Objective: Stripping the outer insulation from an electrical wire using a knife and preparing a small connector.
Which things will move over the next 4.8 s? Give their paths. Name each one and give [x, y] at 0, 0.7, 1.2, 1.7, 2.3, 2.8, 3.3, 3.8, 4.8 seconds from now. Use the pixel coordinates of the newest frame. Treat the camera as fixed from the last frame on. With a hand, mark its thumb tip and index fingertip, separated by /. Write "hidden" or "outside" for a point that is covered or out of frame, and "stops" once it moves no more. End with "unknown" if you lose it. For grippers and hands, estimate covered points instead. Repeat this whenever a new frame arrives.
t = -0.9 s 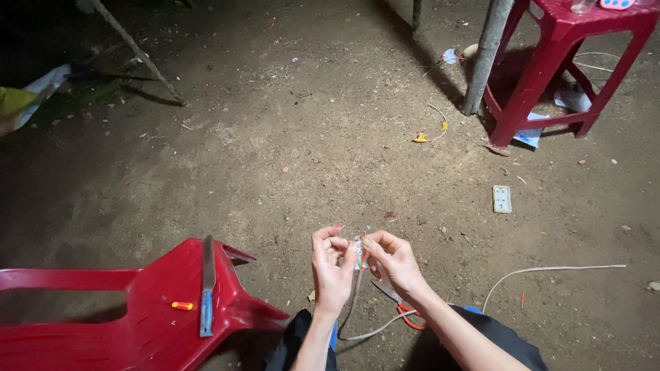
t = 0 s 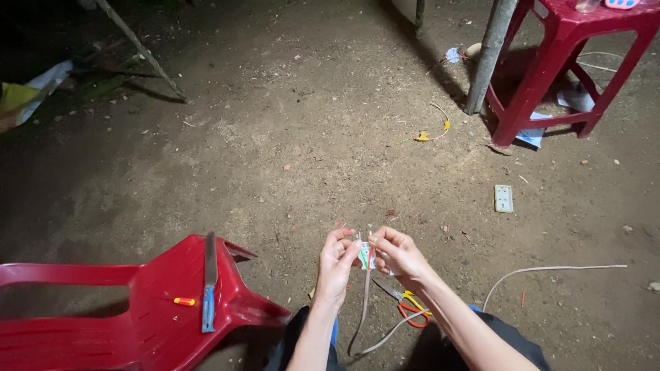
long grey electrical cable: [386, 338] [384, 319] [385, 323] stops
white plastic plug cover: [393, 270] [390, 256] [390, 256] hidden hidden hidden hidden hidden hidden
left hand: [358, 246]/[354, 232] [359, 245]/[364, 238] [359, 249]/[363, 245] [361, 248]/[365, 249] [359, 250]/[364, 247] [366, 256]/[364, 247] [369, 256]/[367, 248] stops

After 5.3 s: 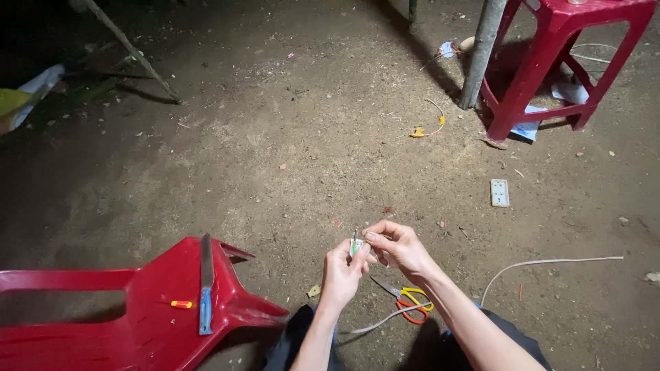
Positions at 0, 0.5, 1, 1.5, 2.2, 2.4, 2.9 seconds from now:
white electrical plug body with prongs: [357, 247] [355, 245] [356, 244] [361, 244] [371, 262] [369, 258] [364, 249]
left hand: [367, 249]/[369, 252] [362, 245]/[371, 247] [362, 247]/[371, 243] [367, 250]/[367, 242] [374, 263]/[374, 248] [376, 261]/[374, 249] [370, 257]/[372, 239]
right hand: [370, 237]/[367, 238] [373, 235]/[362, 241] [374, 237]/[365, 239] [374, 248]/[366, 236] [382, 260]/[376, 250] [381, 260]/[374, 248] [374, 246]/[371, 242]

